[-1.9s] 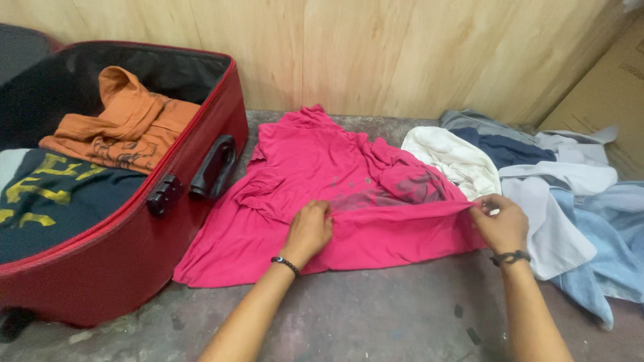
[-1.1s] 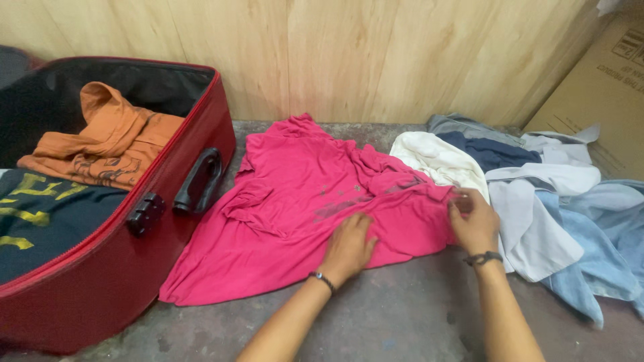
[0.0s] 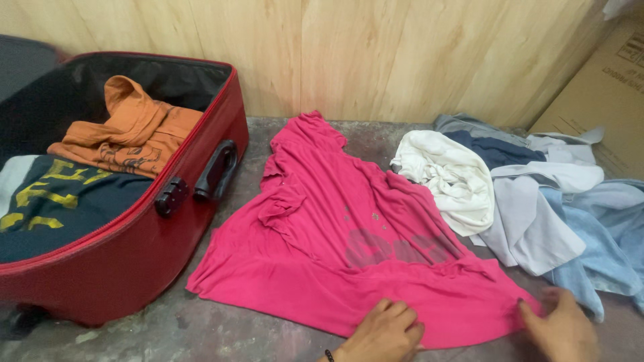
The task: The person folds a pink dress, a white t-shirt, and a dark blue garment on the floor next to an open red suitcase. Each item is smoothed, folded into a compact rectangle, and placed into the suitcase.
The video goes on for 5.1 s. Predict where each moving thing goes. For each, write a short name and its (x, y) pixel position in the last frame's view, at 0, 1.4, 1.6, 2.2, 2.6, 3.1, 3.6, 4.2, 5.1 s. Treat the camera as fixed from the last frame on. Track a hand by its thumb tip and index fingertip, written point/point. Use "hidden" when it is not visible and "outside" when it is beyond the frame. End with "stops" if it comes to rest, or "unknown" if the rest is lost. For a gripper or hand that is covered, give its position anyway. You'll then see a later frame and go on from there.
pink dress: (342, 246) (346, 239) (351, 238) (351, 238) (358, 240) (360, 238) (338, 238) (372, 224) (361, 247)
left hand: (415, 350)/(414, 330) (249, 264)/(252, 251) (242, 259)/(246, 248) (229, 256)/(214, 240) (237, 261)/(214, 235) (238, 262)/(228, 241) (303, 228)/(307, 221) (394, 169)/(406, 153) (381, 215)/(383, 206)
right hand: (526, 298)/(543, 289) (285, 192)/(286, 192) (286, 181)/(291, 169) (299, 264)/(296, 253) (318, 245)/(322, 244) (324, 247)/(329, 241) (387, 183)/(402, 171) (487, 136)/(490, 136) (513, 230)/(508, 228)

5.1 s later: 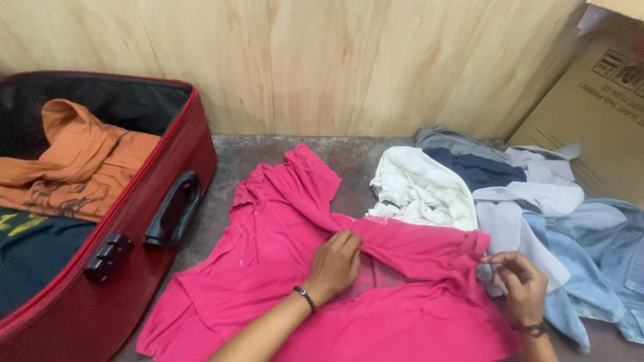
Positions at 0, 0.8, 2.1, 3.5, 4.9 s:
pink dress: (337, 287) (322, 295) (301, 279) (319, 281) (325, 289)
left hand: (357, 252)/(359, 243) (323, 263)/(323, 256) (197, 228)/(232, 225) (236, 164)/(235, 158) outside/(437, 335)
right hand: (502, 264)/(496, 261) (413, 230)/(418, 218) (230, 333)/(219, 332) (245, 334)/(234, 327) (477, 285)/(492, 280)

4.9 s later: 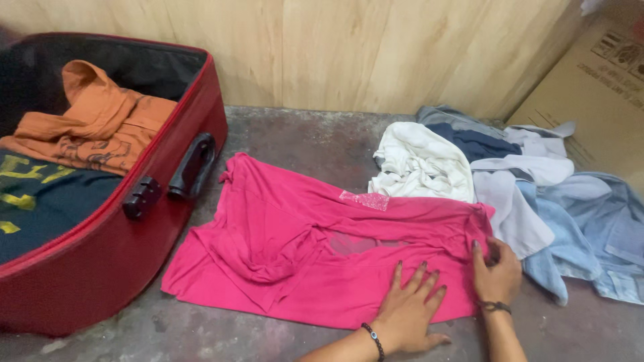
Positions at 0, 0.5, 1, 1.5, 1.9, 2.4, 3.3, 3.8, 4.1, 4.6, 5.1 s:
pink dress: (337, 246) (337, 247) (360, 273) (356, 264) (353, 264) (350, 267) (354, 262) (358, 267) (357, 268) (355, 264) (355, 262)
left hand: (445, 336)/(440, 283) (440, 324)/(446, 305) outside/(478, 346) (449, 327)/(445, 286) (412, 280)/(412, 268) (398, 271)/(396, 264) (234, 230)/(233, 228) (226, 236)/(224, 208) (239, 232)/(236, 223) (245, 238)/(244, 230) (290, 247)/(281, 247)
right hand: (476, 244)/(489, 241) (466, 251)/(484, 259) (508, 276)/(532, 271) (502, 253)/(511, 250) (458, 261)/(467, 247) (430, 277)/(431, 242) (264, 263)/(252, 240) (274, 252)/(266, 235) (263, 270)/(258, 262) (267, 259)/(264, 236) (375, 258)/(371, 230)

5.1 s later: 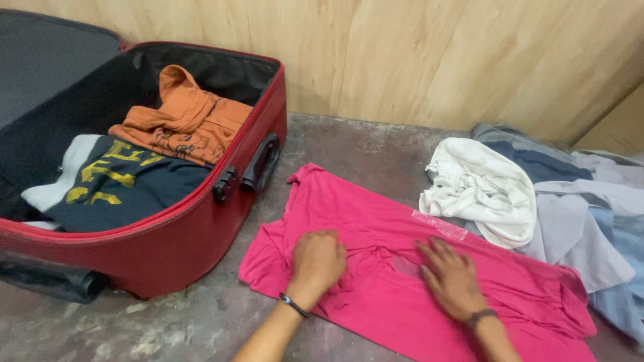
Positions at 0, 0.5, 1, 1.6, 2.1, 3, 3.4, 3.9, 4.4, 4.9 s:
pink dress: (402, 269) (397, 272) (400, 274) (365, 262) (366, 265) stops
left hand: (342, 246)/(333, 245) (468, 334)/(463, 290) (474, 316)/(460, 282) (424, 279)/(418, 248) (443, 290)/(438, 266) (434, 290)/(435, 286) (422, 290)/(432, 279) (420, 285)/(423, 273) (450, 311)/(439, 273) outside/(479, 361)
right hand: (422, 269)/(420, 242) (560, 311)/(592, 323) (556, 309)/(581, 299) (454, 272)/(453, 263) (447, 271)/(447, 254) (437, 239)/(446, 239) (447, 241)/(454, 233) (427, 250)/(421, 232) (474, 261)/(470, 247) (475, 265)/(490, 276)

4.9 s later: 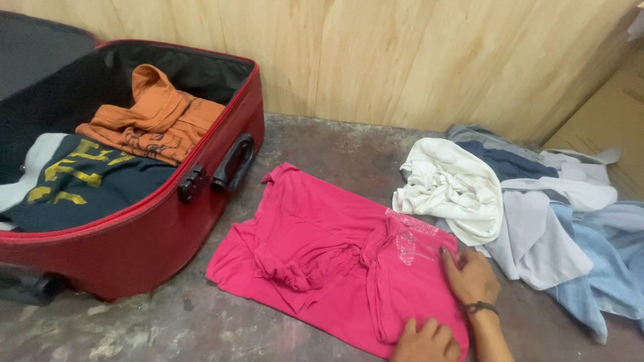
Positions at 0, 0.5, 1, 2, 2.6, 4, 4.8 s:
pink dress: (337, 261) (334, 249) (291, 237) (279, 228) (285, 235) (323, 225) (358, 242)
left hand: (454, 351)/(447, 345) (418, 312)/(411, 306) (255, 229)/(247, 202) (339, 289)/(323, 239) (326, 299)/(326, 281) (312, 259)/(300, 231) (279, 234)/(283, 228)
right hand: (444, 254)/(459, 263) (449, 242)/(453, 227) (316, 194)/(318, 163) (330, 219)/(349, 200) (335, 219)/(360, 188) (335, 232)/(339, 215) (399, 226)/(398, 200)

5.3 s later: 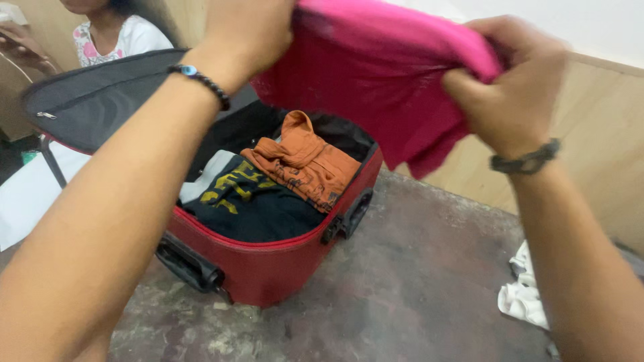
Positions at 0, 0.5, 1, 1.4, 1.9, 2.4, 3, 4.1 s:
pink dress: (377, 75) (249, 193) (264, 200) stops
white t-shirt: (523, 292) (523, 292) (523, 292) (523, 292) outside outside (635, 319) outside
right hand: (454, 74)/(455, 43) (285, 219)/(268, 220) (440, 308)/(455, 273) (529, 342)/(569, 320) (509, 327)/(519, 319) (474, 329)/(482, 310) (469, 331)/(511, 297) (532, 305)/(526, 304)

